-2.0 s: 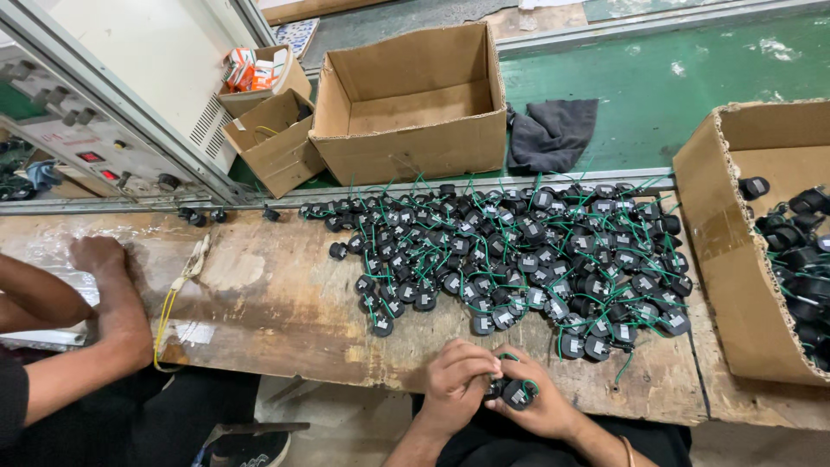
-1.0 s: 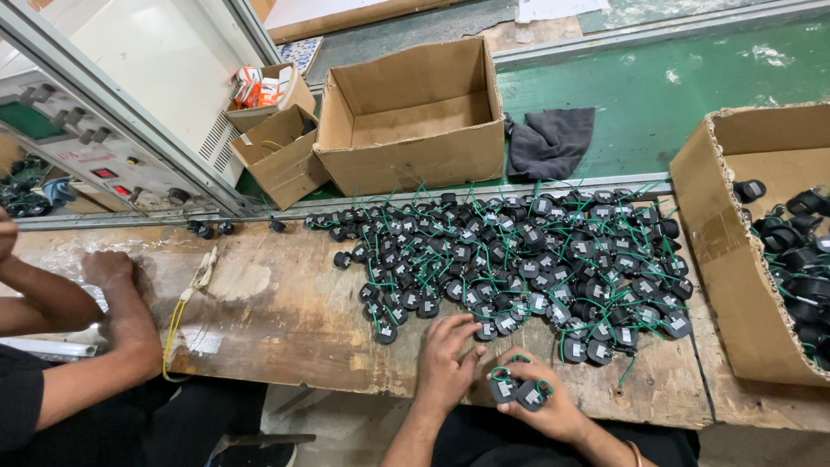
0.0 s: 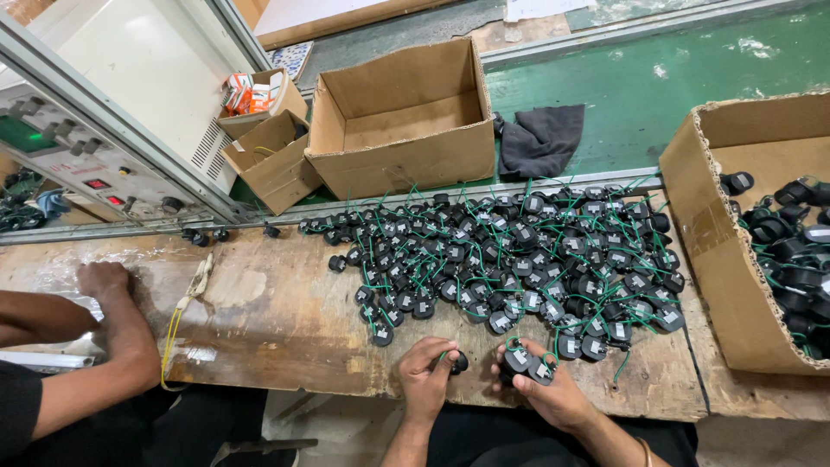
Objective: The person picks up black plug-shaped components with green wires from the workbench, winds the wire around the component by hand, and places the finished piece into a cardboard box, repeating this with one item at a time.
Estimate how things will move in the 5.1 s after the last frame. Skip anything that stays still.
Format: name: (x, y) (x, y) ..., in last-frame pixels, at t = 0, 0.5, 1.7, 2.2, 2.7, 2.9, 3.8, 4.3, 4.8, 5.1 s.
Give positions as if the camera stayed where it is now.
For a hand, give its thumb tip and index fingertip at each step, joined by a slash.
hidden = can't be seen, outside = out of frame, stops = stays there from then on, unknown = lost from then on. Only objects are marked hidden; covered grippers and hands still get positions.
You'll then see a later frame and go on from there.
bunch of black components with green wires: (525, 366) (522, 367) (519, 371) (516, 373) (514, 374) (514, 374) (512, 376) (509, 381) (518, 369) (525, 351)
black round component with green wire: (458, 363) (452, 362) (487, 382) (474, 377) (475, 376) (473, 377) (475, 375) (469, 374) (465, 378) (501, 390)
left hand: (458, 350)/(454, 343) (453, 350)/(450, 344) (489, 364)/(485, 357) (472, 357)/(469, 352) (472, 355)/(470, 351) (471, 355)/(469, 351) (476, 352)/(475, 350) (479, 352)/(477, 349) (465, 359)/(465, 354) (501, 379)/(502, 372)
right hand: (514, 379)/(503, 347) (507, 380)/(497, 348) (508, 386)/(493, 354) (505, 390)/(490, 360) (502, 391)/(488, 362) (501, 392)/(487, 362) (497, 395)/(487, 365) (492, 400)/(489, 375) (511, 375)/(505, 359) (534, 354)/(518, 332)

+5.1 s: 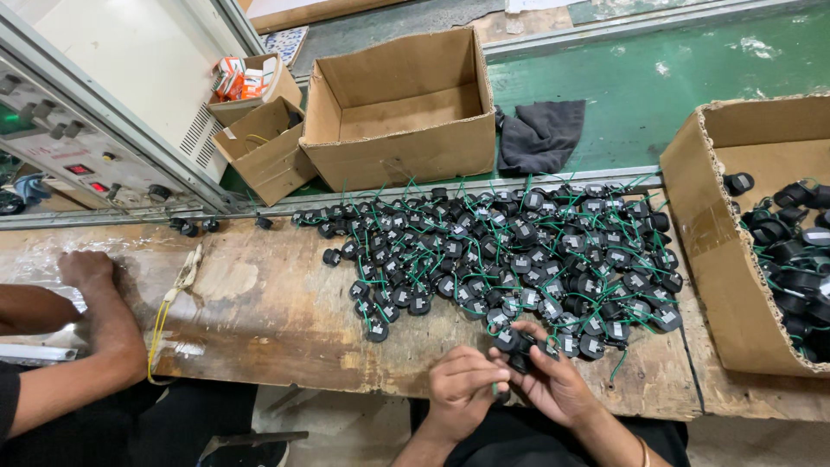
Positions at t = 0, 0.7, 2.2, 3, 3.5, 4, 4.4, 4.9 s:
bunch of black components with green wires: (521, 349) (522, 361) (501, 371) (510, 369) (496, 373) (501, 373) (503, 383) (506, 384)
black round component with green wire: (377, 331) (377, 331) (378, 329) (489, 363) hidden hidden hidden hidden
black round component with green wire: (364, 307) (364, 307) (364, 307) (364, 307) (364, 307) (364, 307) (376, 326) (379, 332)
left hand: (498, 378)/(500, 371) (496, 366)/(483, 359) (387, 313)/(382, 304) (490, 367)/(474, 361) (381, 336)/(373, 331) (391, 307)/(372, 293) (400, 311)/(376, 306) (403, 311)/(378, 302)
right hand: (531, 352)/(514, 330) (512, 373)/(513, 337) (500, 384)/(487, 334) (487, 384)/(486, 354) (484, 395)/(480, 362) (501, 377)/(483, 342) (506, 379)/(480, 339) (500, 394)/(481, 346)

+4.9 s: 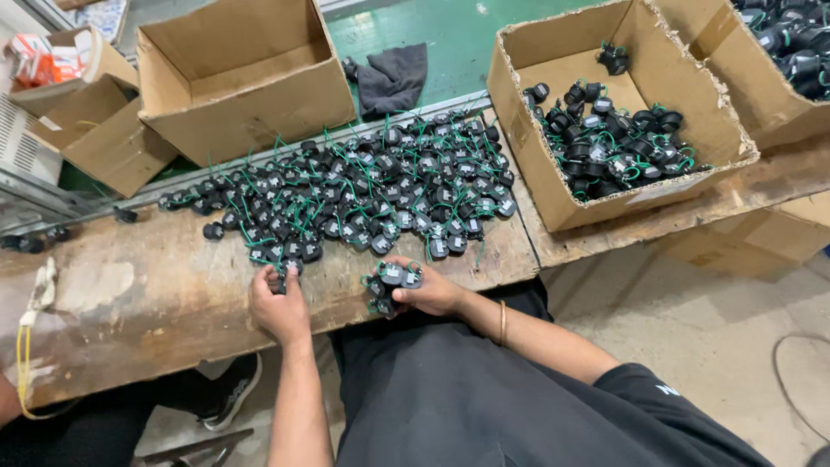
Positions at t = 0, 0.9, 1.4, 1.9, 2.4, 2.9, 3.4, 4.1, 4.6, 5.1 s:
bunch of black components with green wires: (390, 285) (672, 130) (630, 132) hidden hidden hidden hidden hidden hidden hidden
black round component with green wire: (276, 283) (290, 286) (290, 285) (287, 286) (287, 286) (287, 286) (287, 286) (390, 304) stops
left hand: (293, 257)/(266, 254) (280, 284)/(262, 282) (283, 275)/(269, 271) (329, 280)/(323, 277) (419, 299)/(420, 291) (430, 316)/(416, 310) (290, 292)/(272, 287) (378, 294)/(376, 287) (392, 300)/(377, 296) (273, 276)/(257, 271)
right hand: (386, 294)/(367, 264) (659, 148)/(697, 109) (608, 144)/(619, 139) unknown

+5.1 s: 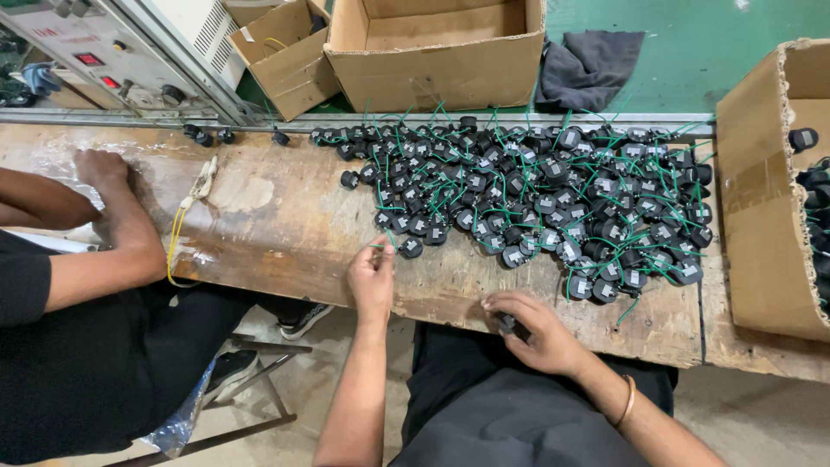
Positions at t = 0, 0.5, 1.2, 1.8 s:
black round component with green wire: (507, 323) (515, 316) (528, 317) (522, 324)
black round component with green wire: (410, 246) (412, 249) (514, 309) (515, 317)
left hand: (390, 245)/(376, 234) (413, 246)/(411, 238) (514, 316)/(504, 306) (465, 247)/(471, 236)

